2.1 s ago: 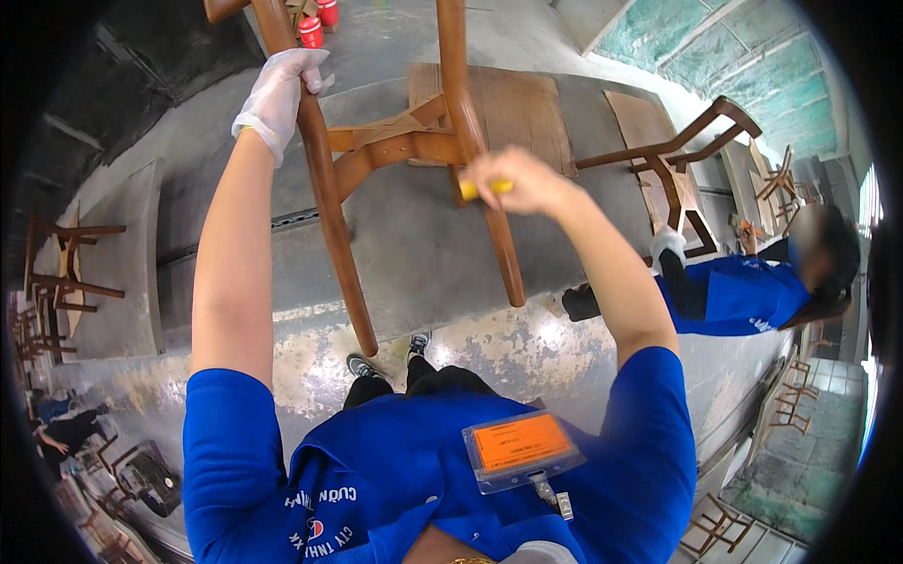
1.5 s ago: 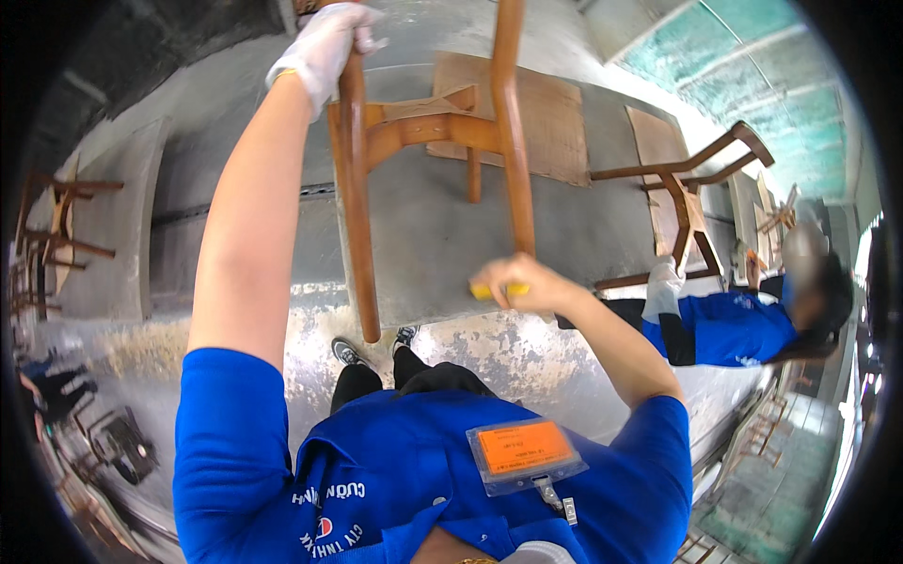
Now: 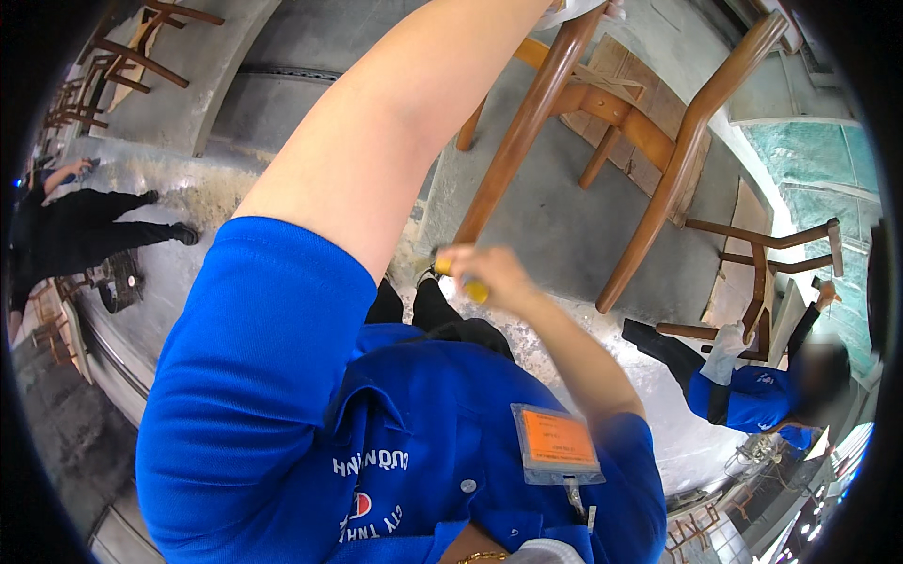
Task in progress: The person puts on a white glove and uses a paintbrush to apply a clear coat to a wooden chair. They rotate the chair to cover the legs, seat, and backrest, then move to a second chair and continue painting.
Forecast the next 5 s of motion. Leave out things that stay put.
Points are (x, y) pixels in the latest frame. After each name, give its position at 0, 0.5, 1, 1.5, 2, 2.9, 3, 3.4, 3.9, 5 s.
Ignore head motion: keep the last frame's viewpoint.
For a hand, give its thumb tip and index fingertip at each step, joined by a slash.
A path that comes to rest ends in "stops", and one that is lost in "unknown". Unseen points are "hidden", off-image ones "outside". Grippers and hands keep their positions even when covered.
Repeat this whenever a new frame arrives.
wooden chair frame: (595, 93) (590, 100) (598, 134) (607, 148) (619, 214) (631, 173) stops
yellow-handled paintbrush: (463, 278) (456, 278) (489, 297) (495, 300) (496, 421) (608, 325) (608, 308) (582, 256) (572, 262) (460, 186)
left hand: outside/(628, 1) outside/(624, 6) (635, 34)/(637, 45) (634, 72)/(635, 83) (642, 208)/(625, 207) (602, 210)/(598, 200) (591, 212)/(589, 202) (346, 277)/(339, 269) (310, 265)/(311, 260) (307, 345)/(290, 346)
right hand: (466, 291)/(456, 284) (449, 283)/(448, 279) (493, 271)/(499, 271) (507, 291)/(512, 291) (496, 412)/(495, 416) (603, 324)/(609, 338) (608, 315)/(614, 327) (584, 241)/(591, 256) (574, 252)/(579, 253) (450, 197)/(447, 198)

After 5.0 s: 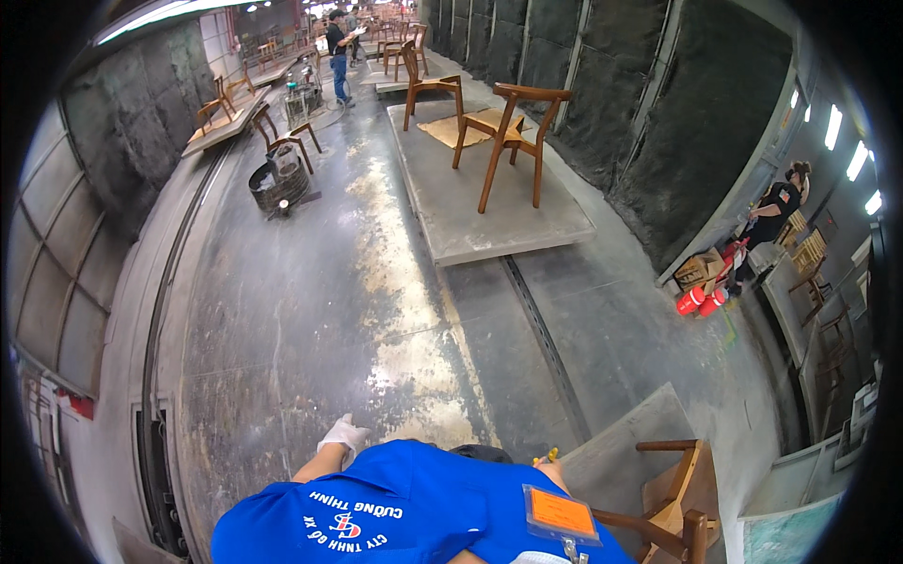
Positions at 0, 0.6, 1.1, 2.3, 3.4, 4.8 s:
wooden chair frame: (504, 133) (504, 133) (504, 133) (504, 133) (504, 133) (479, 106)
yellow-handled paintbrush: (552, 457) (518, 405) (488, 359) (458, 252) (350, 273) (425, 217)
left hand: (365, 431)/(346, 414) (328, 454)/(319, 454) (305, 365)/(301, 366) (333, 231)/(332, 233) (496, 142)/(500, 154) (494, 129)/(496, 139)
right hand: (539, 458)/(535, 457) (509, 461)/(513, 466) (474, 363)/(483, 369) (454, 249)/(455, 251) (352, 270)/(350, 269) (426, 217)/(425, 215)

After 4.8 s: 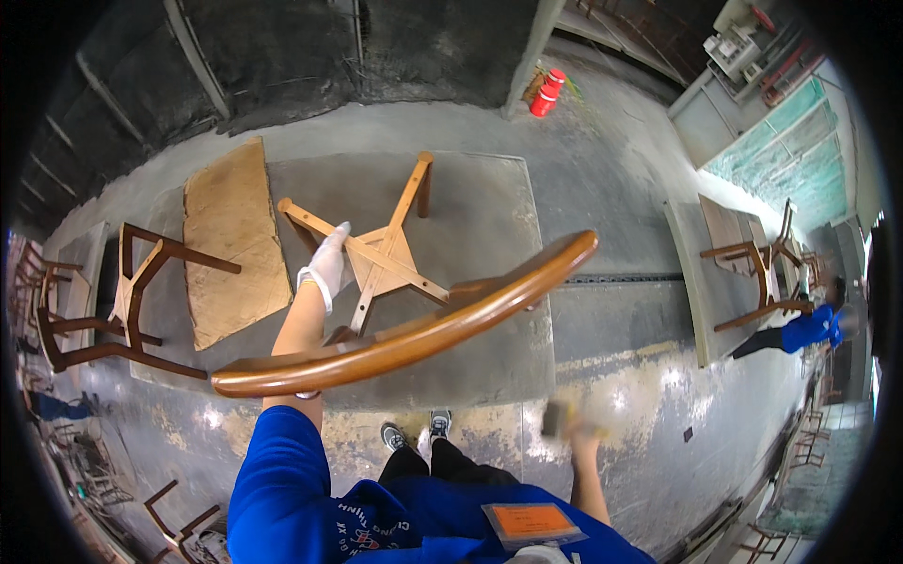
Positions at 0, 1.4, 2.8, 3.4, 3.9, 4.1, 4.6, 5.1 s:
wooden chair frame: (384, 261) (354, 377) (365, 321) (367, 305) stops
yellow-handled paintbrush: (576, 426) (311, 429) (601, 399) (578, 399) (507, 379) (457, 367) (465, 381) (364, 384)
left hand: (342, 225)/(360, 232) (296, 456)/(286, 443) (297, 349)/(288, 323) (283, 487)/(272, 480) (245, 433)/(242, 426) (241, 429)/(239, 420) (238, 464)/(233, 459) (247, 459)/(245, 455)
right hand: (570, 423)/(570, 425) (306, 453)/(319, 465) (597, 408)/(605, 425) (554, 397)/(558, 421) (505, 395)/(513, 404) (458, 350)/(468, 362) (461, 360)/(471, 373) (349, 363)/(365, 374)

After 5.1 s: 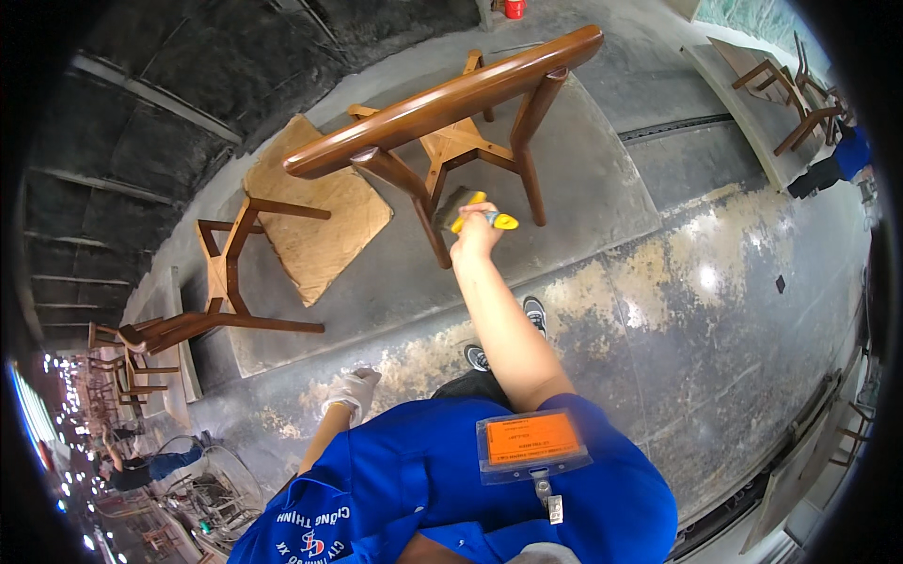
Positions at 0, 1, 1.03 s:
yellow-handled paintbrush: (474, 213) (544, 292) (552, 302)
left hand: (376, 377)/(373, 377) (430, 196)/(402, 188) (435, 182)/(414, 177)
right hand: (455, 200)/(472, 201) (531, 286)/(543, 285) (548, 299)/(557, 297)

